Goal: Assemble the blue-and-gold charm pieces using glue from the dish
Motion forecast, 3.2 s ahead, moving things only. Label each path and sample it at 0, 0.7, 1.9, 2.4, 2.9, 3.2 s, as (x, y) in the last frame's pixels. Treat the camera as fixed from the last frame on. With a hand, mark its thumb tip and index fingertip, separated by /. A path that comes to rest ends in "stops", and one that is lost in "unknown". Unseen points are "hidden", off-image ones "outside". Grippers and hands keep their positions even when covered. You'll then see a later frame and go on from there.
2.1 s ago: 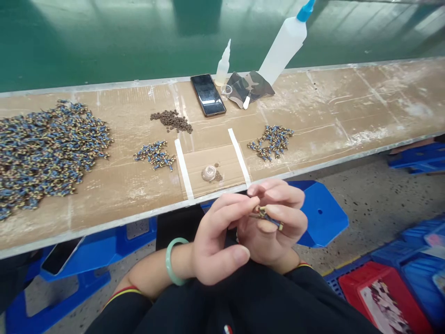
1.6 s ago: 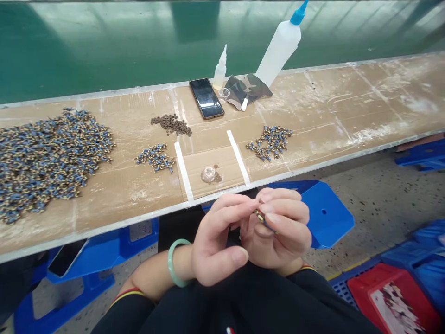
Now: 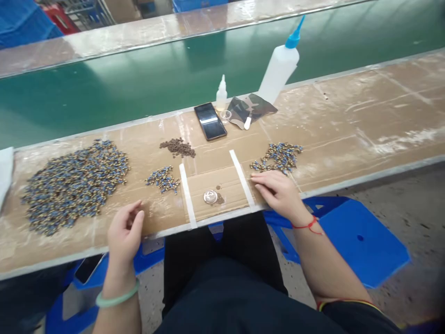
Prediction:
blue-and-gold charm piece: hidden (190, 176) (229, 182) (244, 198) (252, 202) (256, 200)
right hand: (262, 186)/(254, 183) (194, 178)/(194, 179) (234, 177)/(231, 183) (249, 200)/(252, 201) (256, 202)/(257, 204) (261, 202)/(259, 203)

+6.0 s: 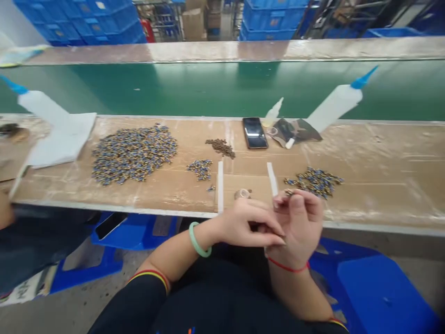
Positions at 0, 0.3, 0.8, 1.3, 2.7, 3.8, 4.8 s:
blue-and-gold charm piece: hidden (279, 194) (261, 205) (257, 209) (258, 232) (251, 242) (253, 235)
small brown cap piece: (284, 241) (243, 206) (224, 209) (232, 216) (243, 222) (247, 241) (251, 234)
left hand: (289, 246)/(273, 239) (243, 202)/(244, 207) (222, 207)/(225, 211) (228, 215)/(231, 219) (243, 223)/(243, 224) (245, 248)/(248, 237) (248, 242)/(256, 229)

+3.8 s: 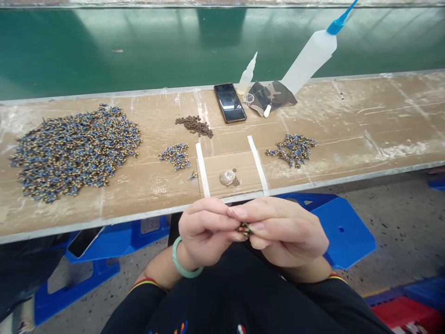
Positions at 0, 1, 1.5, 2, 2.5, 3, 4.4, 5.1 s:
blue-and-gold charm piece: (245, 229) (245, 219) (251, 174) (246, 176) (259, 166) (271, 162) hidden hidden
blue-and-gold charm piece: (193, 175) (193, 175) (193, 175) (193, 175) (186, 176) (181, 176) (222, 207) (240, 207)
small brown cap piece: (240, 228) (242, 219) hidden hidden hidden hidden hidden hidden
left hand: (239, 236)/(241, 225) (240, 226)/(247, 214) (247, 212)/(243, 168) (243, 207)/(242, 170) (208, 187)/(209, 164) (177, 181)/(176, 176) (219, 209)/(212, 211) (229, 200)/(222, 214)
right hand: (250, 241)/(241, 241) (244, 225)/(241, 227) (264, 170)/(253, 178) (255, 174)/(249, 176) (264, 166)/(262, 167) (270, 164)/(269, 160) (223, 207)/(212, 205) (233, 208)/(230, 205)

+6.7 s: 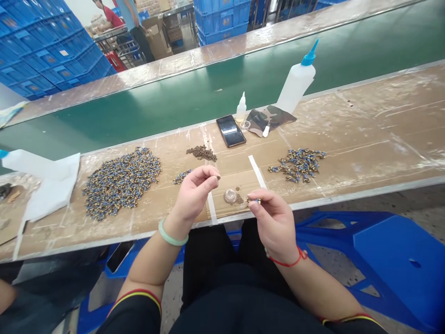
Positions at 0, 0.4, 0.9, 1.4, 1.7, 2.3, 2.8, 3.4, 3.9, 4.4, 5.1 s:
blue-and-gold charm piece: (254, 200) (238, 179) (294, 205) (279, 212) (270, 205) (266, 191) (255, 195) (260, 196) (258, 196) (265, 194) (234, 227)
small brown cap piece: (218, 177) hidden hidden hidden hidden (224, 217) (216, 224) (225, 228) (226, 227) (230, 224) (227, 232)
left hand: (222, 178)/(218, 183) (245, 219)/(254, 220) (279, 230)/(268, 232) (294, 261)/(274, 251) (290, 269)/(269, 244) (223, 221)/(220, 219) (213, 228)/(215, 229) (223, 231)/(223, 232) (226, 231)/(226, 232) (229, 227)/(230, 228) (229, 238)/(228, 235)
right hand: (251, 199)/(246, 196) (240, 173)/(237, 174) (270, 211)/(264, 192) (272, 215)/(271, 209) (262, 205)/(262, 200) (264, 193)/(262, 189) (252, 196)/(252, 196) (256, 198)/(256, 199) (255, 199)/(256, 200) (262, 196)/(261, 197) (234, 233)/(231, 226)

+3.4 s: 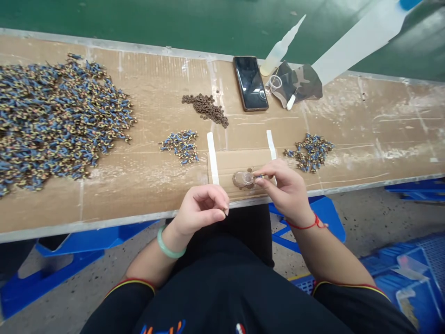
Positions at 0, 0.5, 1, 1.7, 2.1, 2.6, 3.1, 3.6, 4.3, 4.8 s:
blue-and-gold charm piece: (259, 176) (257, 177) (262, 174) (259, 225) (261, 229) (266, 230) (250, 180) (249, 178) (266, 209) (256, 224)
small brown cap piece: (226, 212) (229, 212) (231, 208) (238, 224) (242, 225) (247, 229) (222, 214) (224, 215) (231, 213) (243, 224)
left hand: (228, 219)/(220, 214) (233, 219)/(225, 216) (233, 213)/(227, 210) (246, 234)/(235, 225) (255, 239)/(241, 228) (259, 243)/(242, 231) (227, 220)/(219, 213) (230, 220)/(222, 214) (241, 224)/(230, 217) (250, 233)/(239, 229)
right hand: (254, 179)/(252, 179) (254, 179)/(253, 180) (258, 177)/(257, 177) (258, 231)/(256, 224) (261, 235)/(260, 228) (266, 235)/(262, 228) (250, 179)/(248, 178) (249, 179)/(246, 177) (264, 209)/(256, 210) (258, 229)/(254, 223)

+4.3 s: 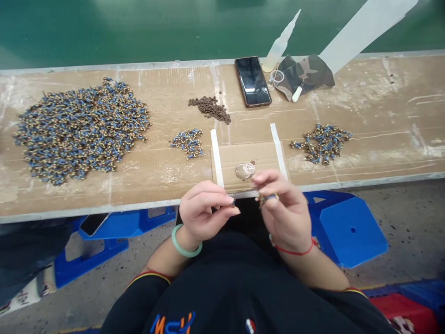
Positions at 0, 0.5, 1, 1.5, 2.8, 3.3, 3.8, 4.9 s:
blue-and-gold charm piece: (266, 198) (254, 210) (254, 214) (257, 212) (278, 197) (312, 150) hidden hidden
small brown cap piece: (233, 202) (244, 212) (243, 215) (247, 214) hidden hidden hidden hidden
left hand: (242, 212)/(232, 206) (250, 220)/(240, 216) (249, 223)/(240, 219) (246, 218)/(241, 218) (271, 237)/(278, 180) (163, 153)/(166, 150) (152, 153)/(149, 158) unknown
right hand: (263, 197)/(257, 200) (255, 213)/(251, 208) (254, 218)/(251, 213) (256, 214)/(254, 211) (275, 196)/(274, 191) (305, 151)/(312, 145) (313, 174)/(308, 172) (204, 185)/(205, 179)

